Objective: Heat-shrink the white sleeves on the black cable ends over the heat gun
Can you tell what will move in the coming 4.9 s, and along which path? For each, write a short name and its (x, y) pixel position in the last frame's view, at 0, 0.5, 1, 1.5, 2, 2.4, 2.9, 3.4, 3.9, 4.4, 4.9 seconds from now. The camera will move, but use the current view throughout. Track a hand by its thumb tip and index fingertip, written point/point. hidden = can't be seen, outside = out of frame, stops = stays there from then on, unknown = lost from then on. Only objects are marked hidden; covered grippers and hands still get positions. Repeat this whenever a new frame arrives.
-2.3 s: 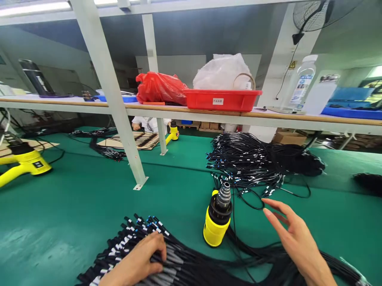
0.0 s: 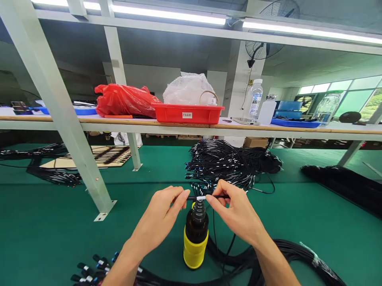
left hand: (189, 191)/(183, 212) (192, 188)/(183, 208) (192, 190)/(187, 205) (190, 189)/(183, 209) (189, 191)/(183, 211) (193, 192)/(187, 205) (190, 191)/(185, 208) (190, 193)/(186, 203) (190, 191)/(187, 200) (190, 190)/(182, 209) (190, 193)/(189, 198)
right hand: (209, 196)/(217, 203) (209, 194)/(218, 201) (209, 194)/(215, 201) (209, 193)/(211, 203) (209, 194)/(207, 202) (211, 196)/(209, 201) (209, 195)/(210, 204) (210, 196)/(211, 205) (208, 195)/(211, 202) (211, 194)/(210, 210) (211, 195)/(212, 203)

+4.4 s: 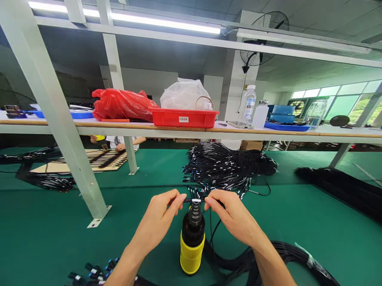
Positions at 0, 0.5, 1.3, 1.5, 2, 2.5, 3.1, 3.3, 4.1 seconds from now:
black cable with white sleeve: (198, 200) (199, 197) (198, 206) (197, 212) (193, 241) (193, 248) (197, 225) (198, 207) (206, 187)
left hand: (186, 193)/(178, 212) (186, 196)/(185, 201) (183, 197)/(176, 221) (181, 203)/(177, 227) (178, 234)/(176, 245) (176, 248)/(177, 254) (180, 218)/(175, 242) (185, 204)/(181, 222) (175, 196)/(177, 200)
right hand: (207, 197)/(206, 213) (206, 198)/(207, 206) (207, 201)/(214, 223) (206, 207)/(213, 229) (203, 241)/(206, 258) (204, 249)/(203, 259) (207, 223)/(209, 238) (208, 208)/(209, 219) (209, 188)/(208, 193)

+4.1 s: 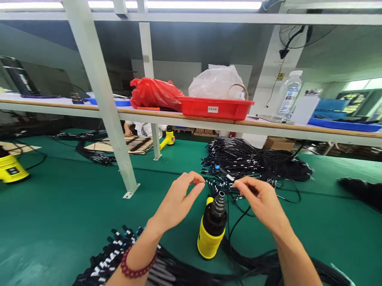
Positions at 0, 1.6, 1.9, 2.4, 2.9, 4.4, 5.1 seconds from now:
black cable with white sleeve: hidden (221, 237) (226, 216) (224, 204) (227, 196) (226, 190) (224, 191)
left hand: (201, 183)/(202, 187) (212, 241)/(212, 244) (218, 222)/(213, 226) (211, 195)/(199, 213) (214, 189)/(203, 205) (216, 183)/(207, 196) (213, 182)/(205, 199)
right hand: (236, 181)/(233, 186) (240, 256)/(227, 229) (241, 217)/(246, 231) (233, 200)/(240, 213) (235, 194)/(241, 206) (234, 191)/(237, 198) (233, 192)/(231, 198)

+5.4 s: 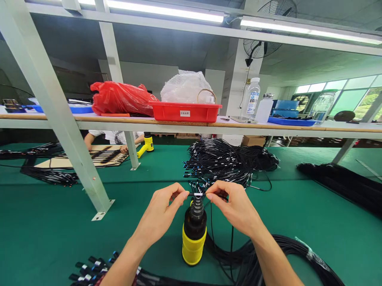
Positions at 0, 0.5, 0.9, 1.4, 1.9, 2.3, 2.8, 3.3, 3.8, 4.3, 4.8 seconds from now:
left hand: (189, 190)/(183, 205) (189, 194)/(187, 198) (188, 191)/(185, 204) (188, 193)/(187, 196) (188, 191)/(187, 197) (185, 188)/(179, 211) (185, 193)/(184, 197) (186, 189)/(182, 208) (189, 191)/(186, 201) (188, 191)/(188, 203) (185, 190)/(179, 211)
right hand: (209, 194)/(206, 200) (209, 195)/(206, 196) (209, 193)/(206, 201) (209, 194)/(207, 199) (208, 192)/(208, 201) (208, 191)/(212, 210) (208, 191)/(211, 200) (206, 192)/(209, 210) (207, 194)/(208, 204) (209, 195)/(210, 203) (208, 193)/(209, 208)

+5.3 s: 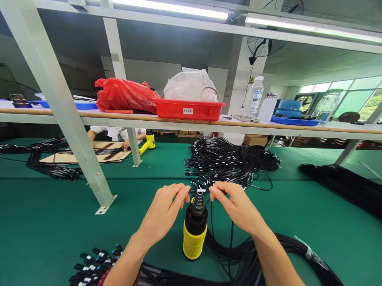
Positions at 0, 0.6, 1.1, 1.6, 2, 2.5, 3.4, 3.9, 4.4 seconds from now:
black cable with white sleeve: (202, 191) (227, 205) hidden hidden hidden hidden hidden hidden hidden
black cable with white sleeve: hidden hidden hidden hidden (199, 204) (203, 194) (202, 190) stops
left hand: (190, 186)/(186, 207) (131, 263)/(141, 257) unknown
right hand: (211, 187)/(214, 205) (229, 202)/(227, 205) (235, 202)/(233, 205) (210, 240)/(199, 227) (210, 202)/(218, 212) (209, 191)/(219, 198) (208, 188)/(217, 194) (209, 189)/(211, 199) (209, 188)/(210, 196)

